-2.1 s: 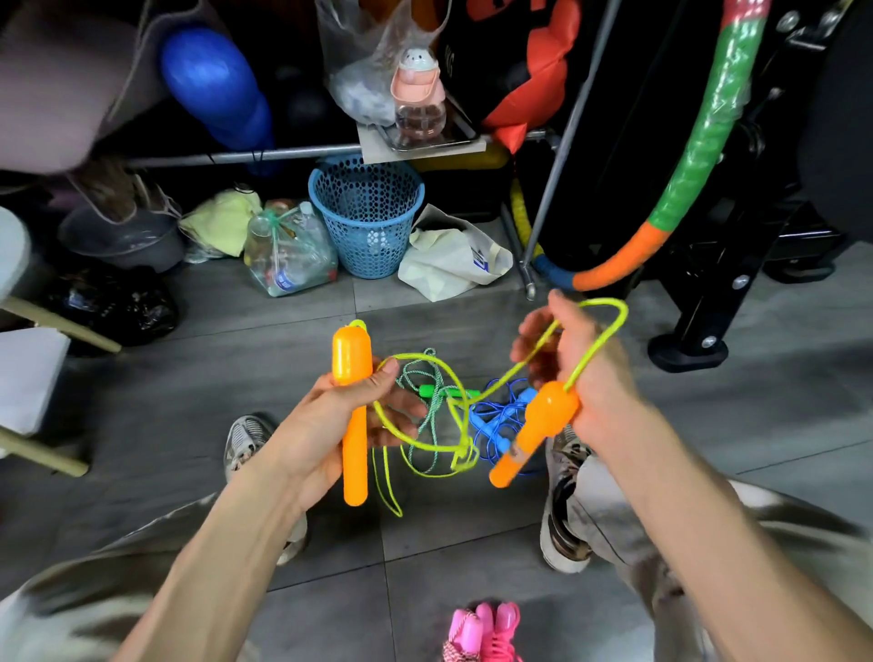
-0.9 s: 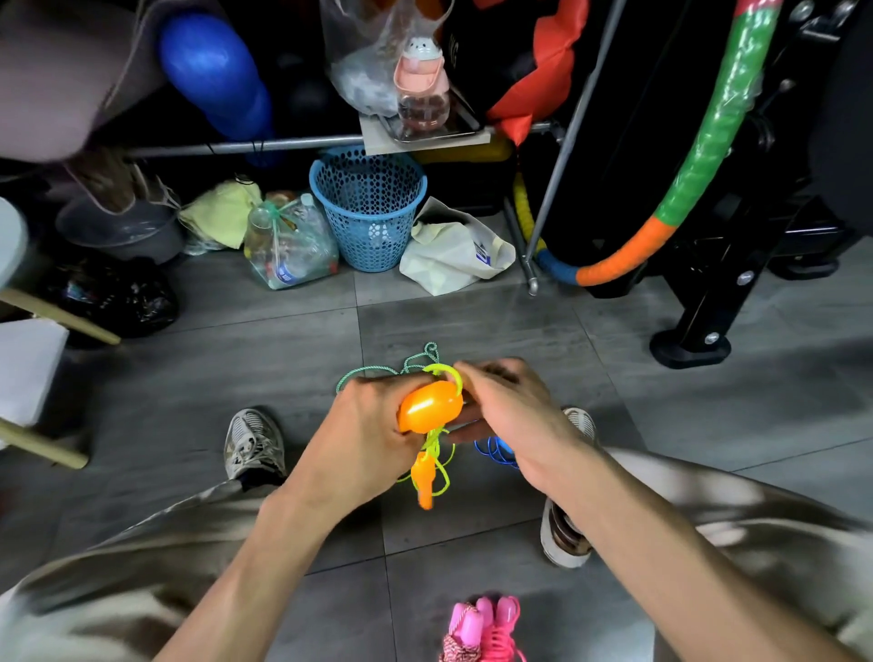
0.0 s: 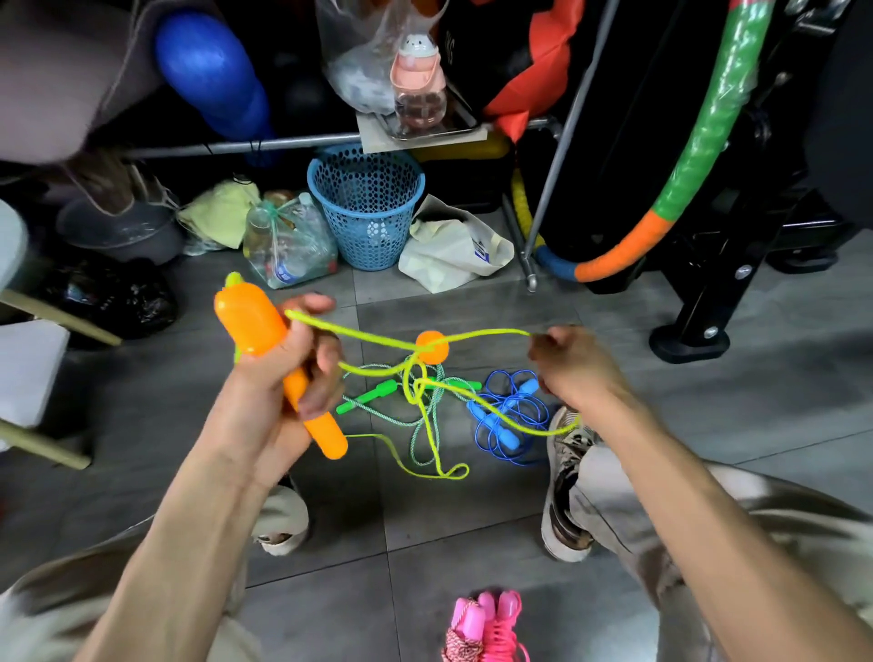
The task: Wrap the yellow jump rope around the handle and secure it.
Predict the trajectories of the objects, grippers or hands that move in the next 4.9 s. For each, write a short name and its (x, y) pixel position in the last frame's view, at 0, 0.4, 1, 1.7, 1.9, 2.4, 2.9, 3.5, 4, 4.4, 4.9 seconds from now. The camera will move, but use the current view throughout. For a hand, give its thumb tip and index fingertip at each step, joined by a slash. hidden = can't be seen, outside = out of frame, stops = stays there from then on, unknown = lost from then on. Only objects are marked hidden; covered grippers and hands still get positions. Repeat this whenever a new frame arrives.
yellow jump rope with orange handles: (362, 369) (375, 390) (383, 402) (398, 396) (387, 376) (399, 413) (385, 403) (378, 386) (395, 406) (399, 392) (412, 406)
left hand: (313, 313)/(325, 309) (366, 372)/(378, 357) (363, 336)/(389, 343) (426, 392)/(422, 410) (351, 323)/(353, 359) (443, 414)/(440, 435) (425, 379)/(424, 408) (414, 374)/(421, 401) (430, 379)/(440, 411) (432, 390)/(429, 417) (440, 409)/(435, 437)
right hand: (537, 336)/(533, 357) (484, 385)/(496, 404) (424, 369)/(413, 387) (413, 414)/(397, 396) (432, 417)/(443, 444) (559, 256)/(538, 268) (505, 315)/(536, 325) (552, 304)/(529, 293) (459, 354)/(449, 357) (537, 311)/(524, 274) (554, 297)/(551, 304)

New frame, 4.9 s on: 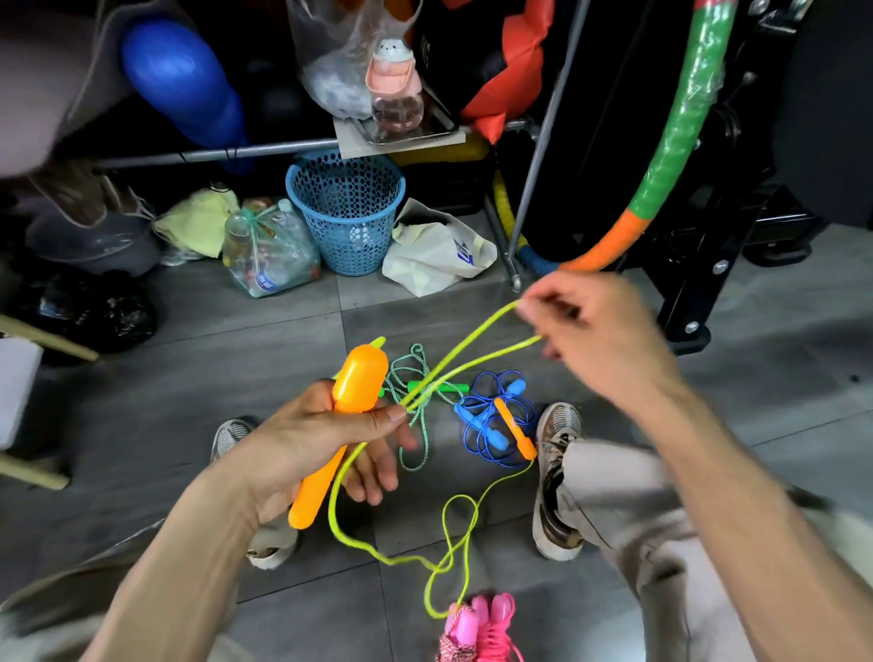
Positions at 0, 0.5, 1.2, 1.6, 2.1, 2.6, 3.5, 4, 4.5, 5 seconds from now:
yellow jump rope with orange handles: (389, 416) (391, 428) (405, 399) (366, 426) (396, 422) (390, 427) (396, 399) (395, 422) (372, 418) (384, 416)
left hand: (416, 419)/(412, 446) (427, 407)/(427, 436) (426, 411)/(422, 434) (422, 400)/(425, 424) (435, 406)/(437, 431) (429, 407)/(425, 426) (405, 391)/(401, 412) (424, 398)/(426, 417) (432, 393)/(431, 419) (423, 390)/(426, 414)
right hand: (529, 300)/(525, 308) (434, 407)/(427, 414) (472, 373)/(446, 333) (432, 383)/(428, 379) (522, 350)/(479, 312) (506, 321)/(502, 326) (577, 274)/(572, 275) (484, 334)/(476, 338) (427, 388)/(409, 376) (537, 306)/(523, 276)

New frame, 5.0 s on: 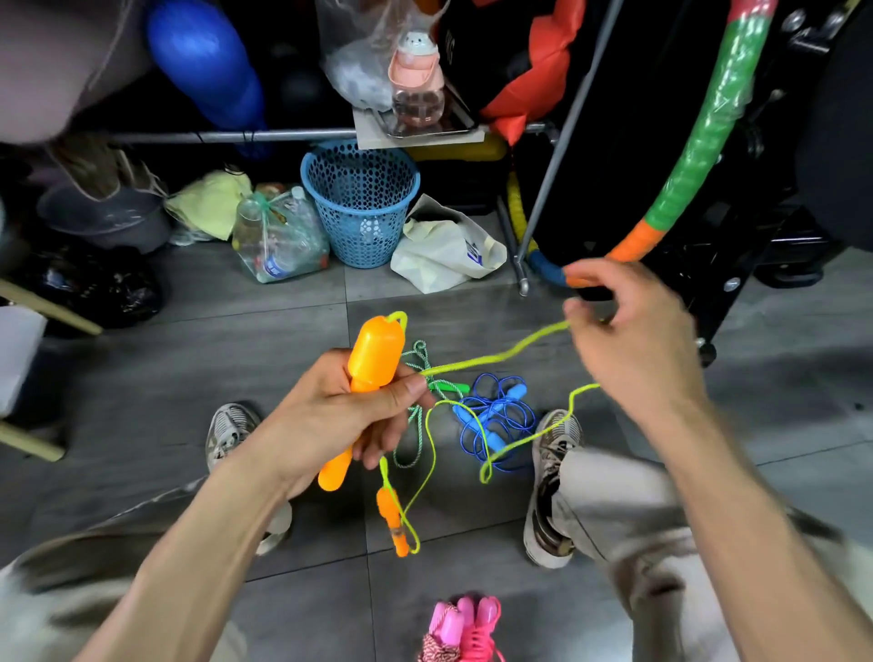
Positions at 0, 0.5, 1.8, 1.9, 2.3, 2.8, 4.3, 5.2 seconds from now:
yellow jump rope with orange handles: (389, 410) (390, 422) (356, 443) (369, 435) (395, 409) (415, 409) (447, 373) (374, 357)
left hand: (430, 386)/(431, 410) (433, 396)/(428, 427) (392, 353)/(412, 365) (400, 360)/(415, 361) (437, 412)/(447, 403) (456, 400)/(460, 421) (462, 403)/(458, 419) (382, 350)/(396, 362)
right hand: (551, 310)/(539, 278) (559, 301)/(550, 302) (357, 462)/(351, 437) (374, 441)/(372, 427) (435, 365)/(437, 352) (433, 344)/(444, 357) (467, 318)/(439, 309) (412, 388)/(389, 342)

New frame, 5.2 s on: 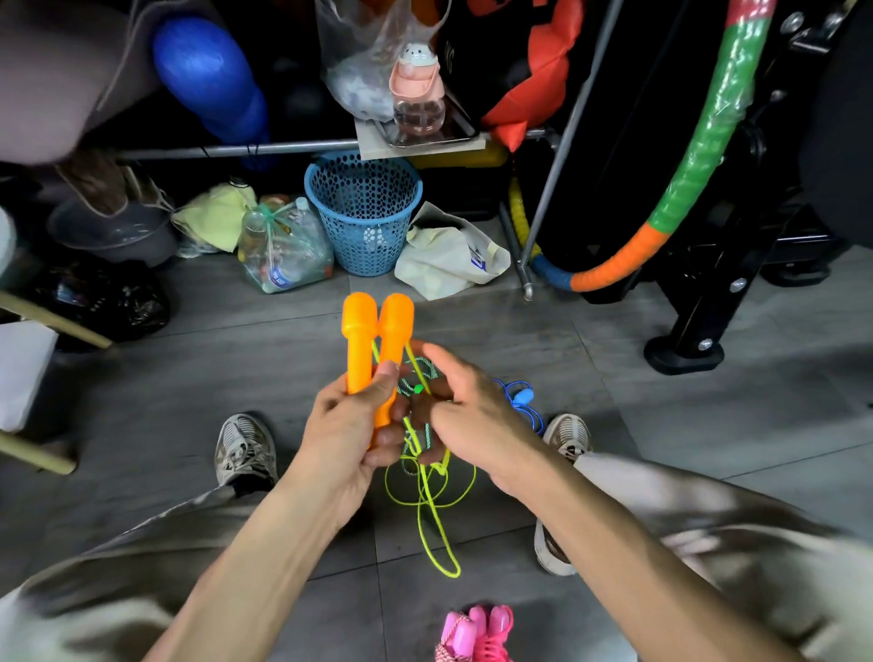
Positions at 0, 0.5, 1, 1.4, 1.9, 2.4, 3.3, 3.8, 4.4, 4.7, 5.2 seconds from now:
yellow jump rope with orange handles: (382, 369) (407, 392) (483, 445) (447, 381) (408, 343) (383, 353) (503, 474) (454, 389) (420, 355) (408, 338) (469, 365)
left hand: (390, 361)/(404, 372) (390, 406)/(389, 388) (465, 467)/(457, 453) (435, 421)/(429, 414) (400, 385)/(416, 349) (385, 380)/(387, 339) (478, 493)/(488, 481) (432, 448)/(446, 424) (402, 400)/(405, 405) (403, 373)/(393, 390) (417, 420)/(422, 385)
right hand: (420, 398)/(397, 353) (429, 429)/(439, 448) (471, 389)/(463, 378) (471, 380)/(469, 392) (483, 314)/(468, 353) (427, 398)/(427, 403) (466, 453)/(483, 423) (475, 385)/(463, 404) (421, 413)/(409, 430) (440, 371)/(418, 387) (433, 343)/(442, 393)

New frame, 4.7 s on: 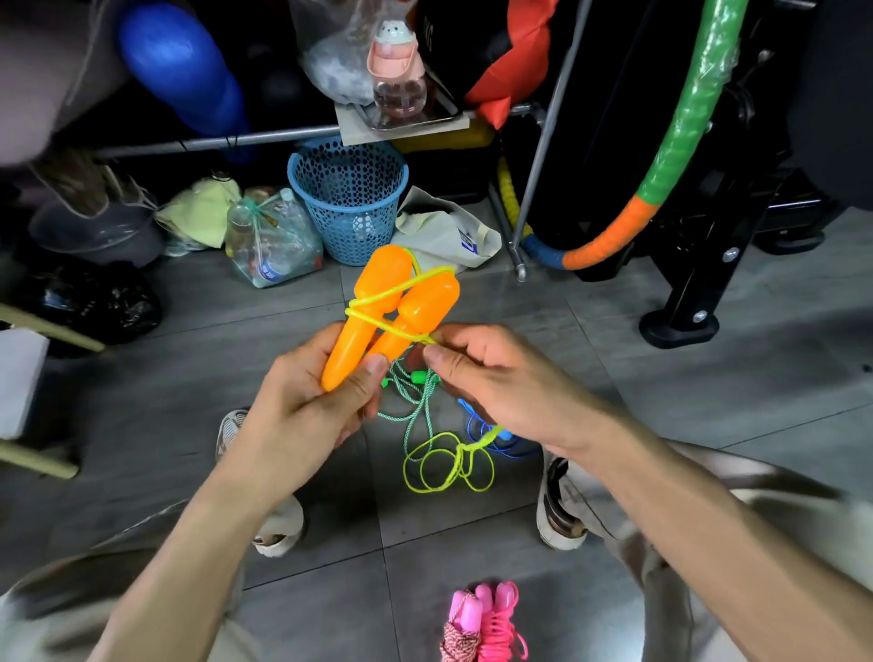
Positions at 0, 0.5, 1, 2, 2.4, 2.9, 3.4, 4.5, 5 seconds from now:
yellow jump rope with orange handles: (390, 321) (455, 344) (419, 351) (428, 373) (495, 449) (454, 385) (373, 318) (459, 446) (486, 438)
left hand: (386, 356)/(378, 373) (406, 403)/(409, 368) (416, 369)/(442, 419) (419, 403)/(399, 407) (468, 483)/(419, 478) (426, 432)/(433, 453) (373, 344)/(357, 376) (433, 461)/(400, 463) (452, 482)/(414, 490)
right hand: (425, 352)/(404, 369) (416, 324)/(429, 374) (412, 327)/(391, 367) (443, 377)/(441, 377) (451, 408)/(467, 393) (427, 392)/(432, 387) (401, 375)/(405, 397) (418, 440)/(434, 407) (384, 381)/(408, 394)

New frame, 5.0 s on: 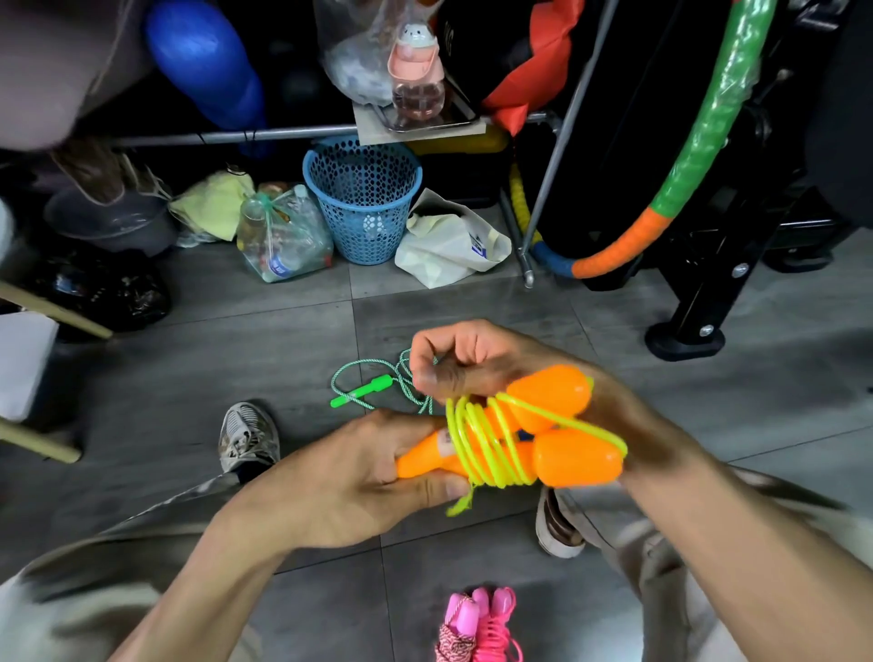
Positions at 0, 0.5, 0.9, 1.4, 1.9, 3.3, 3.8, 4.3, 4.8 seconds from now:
yellow jump rope with orange handles: (505, 440) (457, 365) (419, 349) (452, 360) (438, 358) (430, 341) (502, 480) (465, 452) (532, 454)
left hand: (469, 482)/(432, 488) (437, 412)/(413, 446) (411, 383)/(386, 402) (429, 426)/(417, 404) (438, 384)/(450, 427) (411, 383)/(395, 383) (453, 478)/(451, 469) (436, 461)/(427, 447) (468, 485)/(448, 486)
right hand: (405, 379)/(427, 393) (412, 359)/(431, 380) (431, 380)/(429, 390) (416, 349)/(441, 383) (420, 341)/(416, 373) (480, 394)/(492, 402) (453, 473)/(448, 434) (468, 452)/(470, 431) (476, 411)/(464, 410)

